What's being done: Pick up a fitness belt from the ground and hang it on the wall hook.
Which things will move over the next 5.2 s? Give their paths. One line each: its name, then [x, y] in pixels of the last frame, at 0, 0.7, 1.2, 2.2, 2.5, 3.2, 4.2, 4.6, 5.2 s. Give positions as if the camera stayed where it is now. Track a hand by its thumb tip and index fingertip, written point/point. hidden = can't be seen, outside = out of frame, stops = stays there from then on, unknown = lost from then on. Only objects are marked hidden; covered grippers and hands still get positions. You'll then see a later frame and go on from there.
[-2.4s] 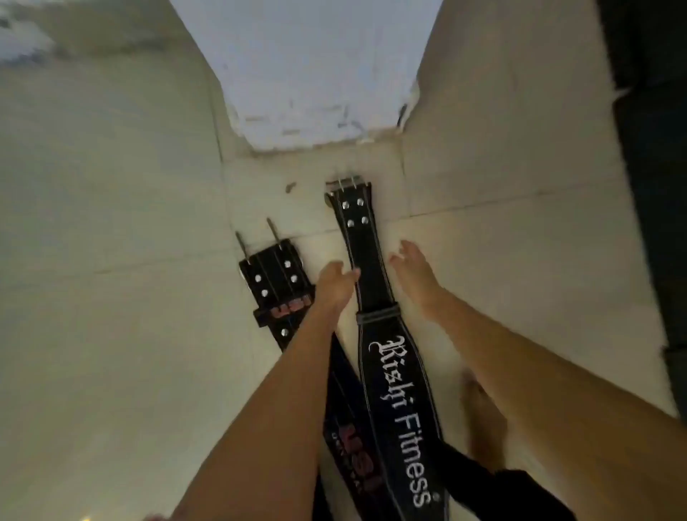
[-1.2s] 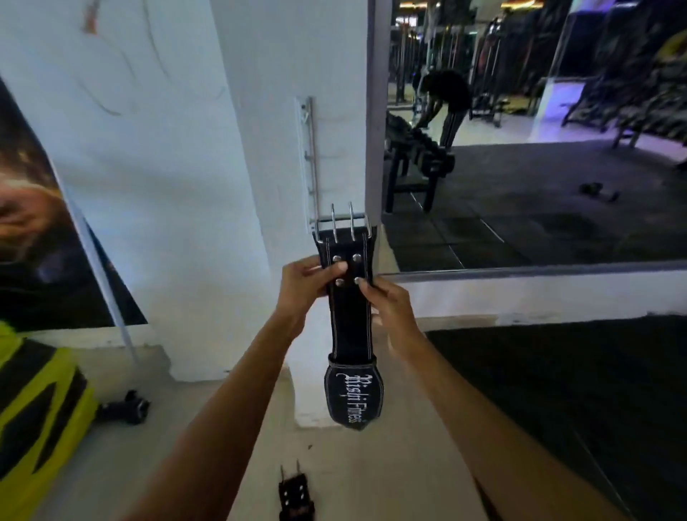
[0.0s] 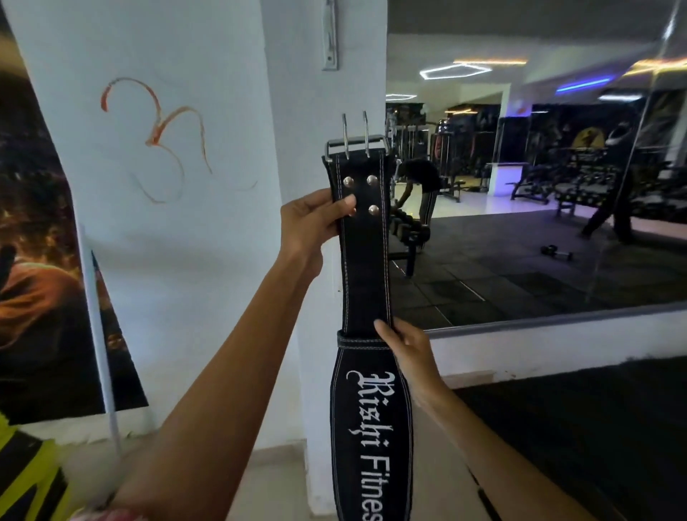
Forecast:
black Rishi Fitness belt with white lettering: [370, 403] [356, 403] [389, 387] [391, 400] [392, 398] [389, 355] [332, 130] [340, 128] [339, 131]
left hand: [351, 203]/[353, 196] [354, 344]/[354, 341] [365, 246]/[371, 258] [387, 261]/[389, 249] [372, 241]/[385, 251] [349, 213]/[374, 225] outside/[311, 2] outside/[306, 18] outside/[313, 22]
right hand: [371, 319]/[369, 336] [370, 277]/[364, 283] [384, 270]/[373, 275] [395, 241]/[387, 234] [393, 229]/[377, 237] [378, 220]/[373, 226] outside/[343, 2] outside/[354, 11] outside/[337, 22]

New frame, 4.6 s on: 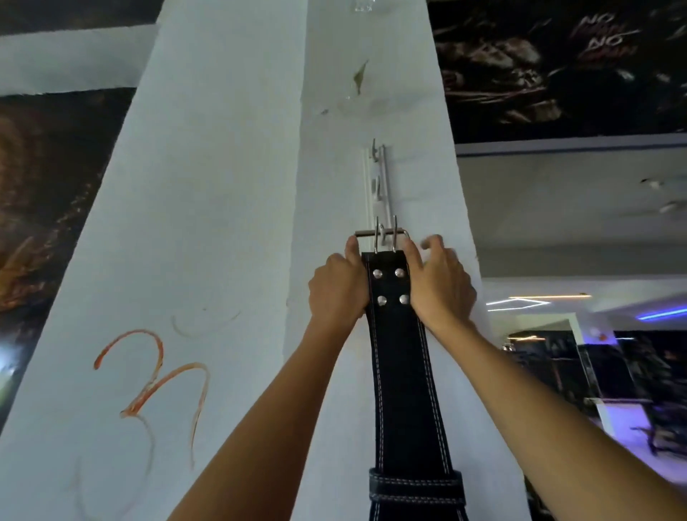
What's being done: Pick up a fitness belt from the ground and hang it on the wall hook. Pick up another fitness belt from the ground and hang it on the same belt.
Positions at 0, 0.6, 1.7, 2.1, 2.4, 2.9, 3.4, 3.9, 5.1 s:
left hand: [353, 237]/[350, 262] [374, 233]/[360, 267] outside unknown
right hand: [408, 233]/[422, 251] [383, 236]/[397, 264] outside unknown

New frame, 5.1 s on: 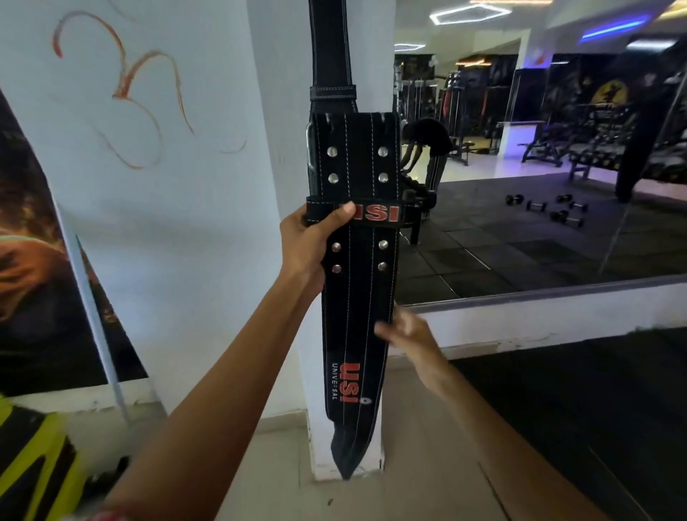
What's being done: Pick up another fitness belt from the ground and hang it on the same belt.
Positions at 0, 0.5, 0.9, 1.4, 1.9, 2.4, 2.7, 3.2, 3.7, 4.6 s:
black USI belt with red lettering: [356, 317] [362, 340] [369, 354] [355, 362] [362, 354] [378, 358] [382, 355] [362, 330] [318, 279] [328, 2]
left hand: [354, 209]/[349, 204] [351, 332]/[354, 326] [358, 317]/[363, 306] [345, 214]/[358, 223] [338, 211]/[349, 185] [333, 192]/[352, 201] [355, 210]/[360, 214] [320, 160]/[339, 184] [282, 121]/[304, 147] outside
right hand: [369, 322]/[371, 308] [370, 251]/[369, 247] [381, 250]/[377, 244] [393, 226]/[367, 228] [389, 200]/[374, 186] [378, 202]/[374, 193] [390, 198]/[386, 197] [383, 158]/[372, 187] [359, 127]/[345, 146] outside

